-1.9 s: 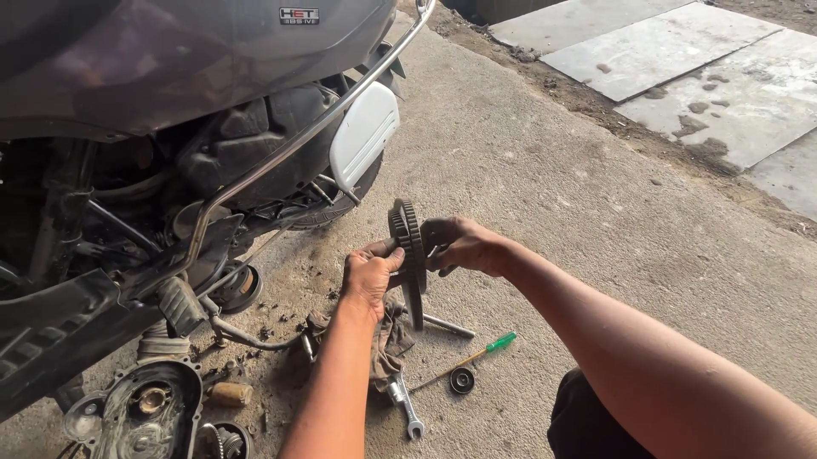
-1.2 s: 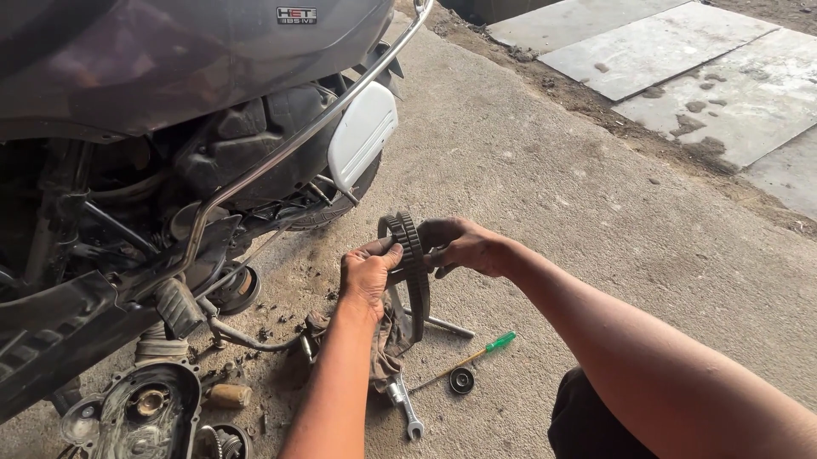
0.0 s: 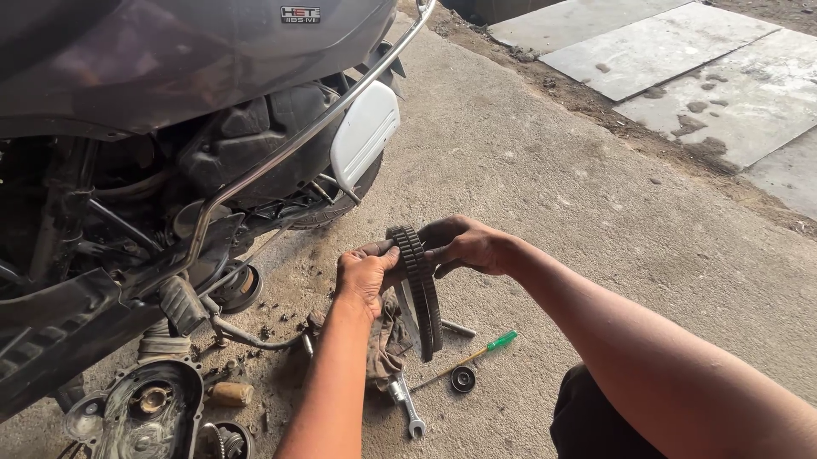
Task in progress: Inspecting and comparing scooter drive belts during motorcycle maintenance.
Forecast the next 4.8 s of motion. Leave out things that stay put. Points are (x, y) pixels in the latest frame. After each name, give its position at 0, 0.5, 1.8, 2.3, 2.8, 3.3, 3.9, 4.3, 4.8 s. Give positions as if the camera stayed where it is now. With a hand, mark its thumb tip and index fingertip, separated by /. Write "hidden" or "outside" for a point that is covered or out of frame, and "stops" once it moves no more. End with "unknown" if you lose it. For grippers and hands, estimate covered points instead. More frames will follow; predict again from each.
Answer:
black toothed drive belt: (410, 292) (410, 291) (365, 300) (357, 308) (347, 308) (353, 312) stops
dusty grey toothed drive belt: (425, 287) (425, 287) (514, 274) (507, 260) (501, 264) (486, 258) (472, 249) (473, 250) (466, 254)
left hand: (398, 249)/(400, 242) (399, 250)/(402, 242) (401, 229)/(370, 236) (413, 245)/(408, 235) (412, 244)/(413, 240) (415, 245)/(412, 235) (412, 245)/(409, 237) (412, 242)/(408, 235) (408, 240)/(406, 234)
right hand: (423, 257)/(413, 243) (424, 257)/(414, 245) (417, 224)/(421, 219) (421, 241)/(421, 230) (421, 238)/(423, 232) (421, 239)/(424, 231) (422, 250)/(419, 238) (420, 247)/(418, 237) (421, 244)/(417, 231)

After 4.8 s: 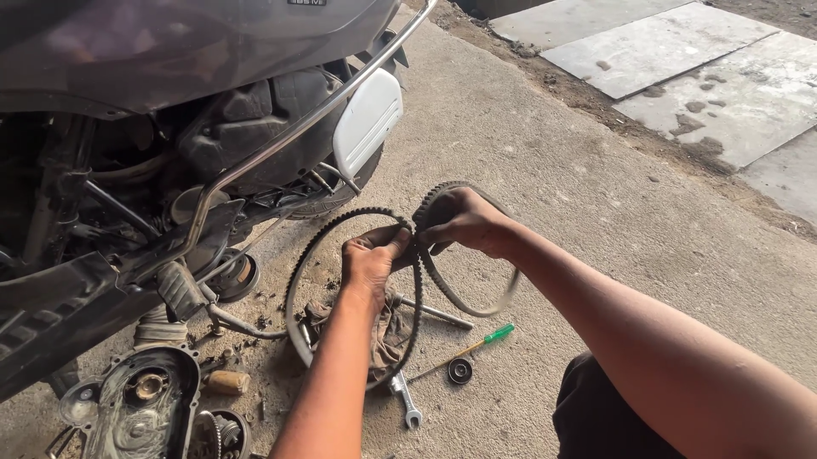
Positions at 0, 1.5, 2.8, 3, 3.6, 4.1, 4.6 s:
black toothed drive belt: (354, 300) (403, 269) (344, 275) (377, 246) (394, 312) (381, 339) (453, 400)
dusty grey toothed drive belt: (467, 249) (422, 261) (699, 20) (537, 323) (455, 204) (419, 232) (433, 259)
left hand: (409, 234)/(407, 228) (394, 226)/(396, 222) (349, 226)/(353, 222) (359, 222)/(363, 214) (385, 262)/(391, 266) (358, 272)/(343, 248) (400, 242)/(411, 233)
right hand: (422, 238)/(418, 225) (412, 230)/(405, 218) (735, 121)/(717, 140) (586, 325)/(589, 331) (489, 157)/(478, 182) (461, 171)/(452, 186) (437, 215)/(410, 228)

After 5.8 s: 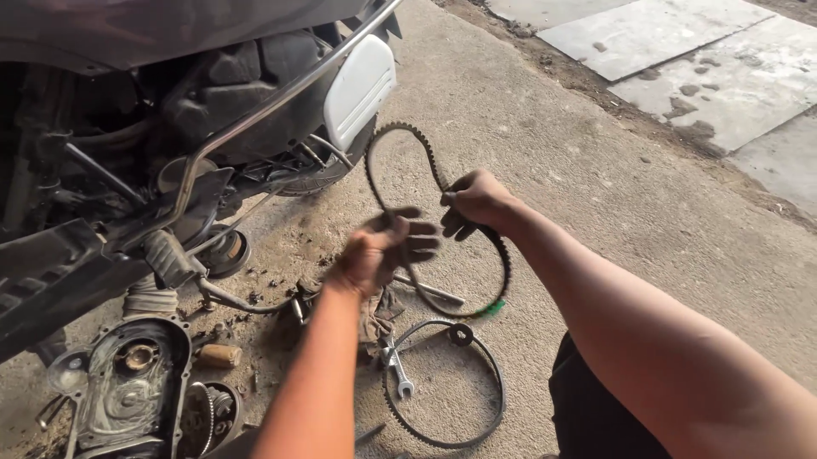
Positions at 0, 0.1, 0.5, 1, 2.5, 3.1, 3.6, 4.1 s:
dusty grey toothed drive belt: (437, 223) (422, 217) (424, 223) (440, 264) (431, 220) (399, 227) (388, 250) (387, 251)
left hand: (406, 221)/(427, 216) (386, 214)/(398, 212) (376, 229)/(380, 228) (448, 266)/(453, 253) (366, 196)/(387, 189) (341, 231)/(331, 224) (329, 244)/(318, 245) (345, 234)/(333, 233)
right hand: (444, 193)/(444, 203) (450, 190)/(452, 198) (505, 178)/(504, 177) (489, 207)/(495, 221) (477, 214)/(477, 214) (481, 204)/(477, 208) (459, 266)/(450, 260) (447, 279)/(439, 273)

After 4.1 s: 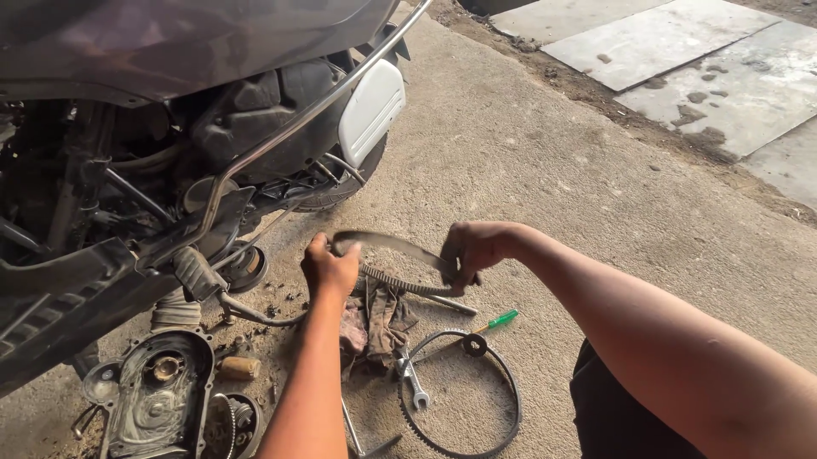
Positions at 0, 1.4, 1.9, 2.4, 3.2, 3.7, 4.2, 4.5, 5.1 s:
dusty grey toothed drive belt: (396, 263) (357, 231) (343, 222) (350, 218) (405, 256) (400, 254) (396, 270) stops
left hand: (354, 246)/(342, 245) (342, 226)/(335, 205) (339, 224)/(330, 209) (344, 226)/(338, 204) (365, 249)/(360, 233) (352, 246)/(351, 238) (340, 260)/(339, 259) (339, 272)/(338, 265) (349, 268)/(350, 258)
right hand: (455, 289)/(447, 284) (402, 294)/(403, 190) (401, 264)/(401, 228) (407, 262)/(412, 245) (452, 242)/(451, 242) (452, 244)/(452, 244) (441, 240)/(442, 242) (441, 245)/(437, 245) (435, 251)/(430, 251)

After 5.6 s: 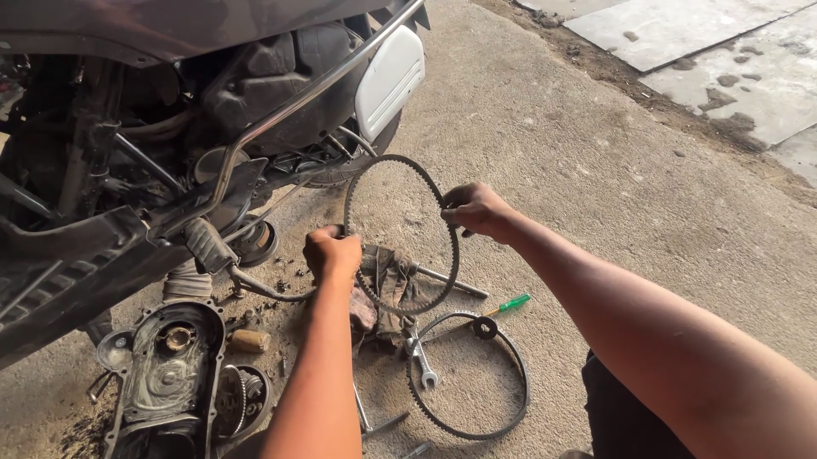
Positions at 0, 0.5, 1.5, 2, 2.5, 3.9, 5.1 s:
black toothed drive belt: (468, 375) (468, 375) (468, 375) (468, 375) (468, 375) (430, 244) (430, 206)
dusty grey toothed drive belt: (401, 235) (398, 221) (369, 218) (402, 229) (391, 246) (384, 241) (371, 248)
left hand: (358, 238)/(350, 235) (356, 236)/(348, 235) (357, 204)/(367, 215) (359, 206)/(419, 223) (363, 205)/(373, 214) (376, 201)/(376, 203) (373, 205)/(396, 211)
right hand: (444, 213)/(441, 203) (450, 212)/(451, 220) (413, 198)/(423, 201) (442, 157)/(419, 179) (461, 224)/(482, 222) (428, 233)/(425, 224) (481, 146)/(452, 122)

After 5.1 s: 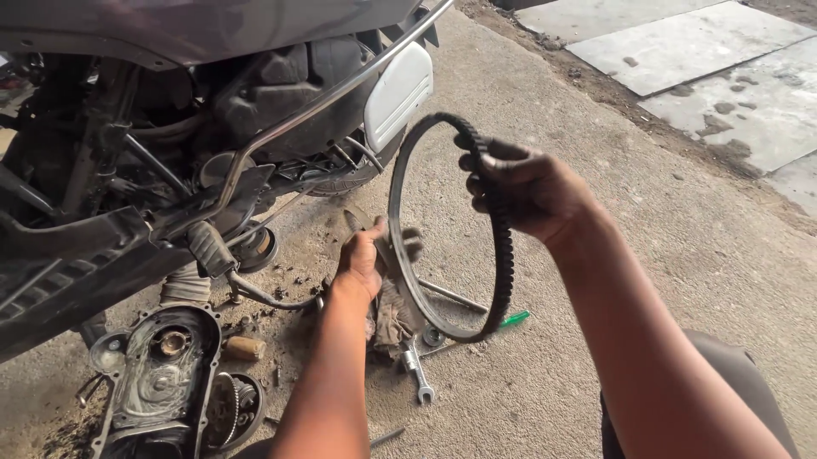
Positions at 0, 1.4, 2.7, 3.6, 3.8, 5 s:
black toothed drive belt: (449, 227) (425, 233) (421, 271) (429, 282) (428, 281) (486, 232)
dusty grey toothed drive belt: (377, 261) (377, 269) (399, 267) (407, 275) (409, 277) (405, 218)
left hand: (381, 219)/(403, 226) (343, 222)/(341, 249) (400, 232)/(396, 224) (395, 232)/(391, 229) (391, 234)/(382, 228) (319, 225)/(312, 214)
right hand: (494, 167)/(465, 143) (462, 161)/(459, 168) (426, 239)/(414, 224) (429, 239)/(418, 221) (427, 227)/(419, 222) (501, 182)/(493, 193)

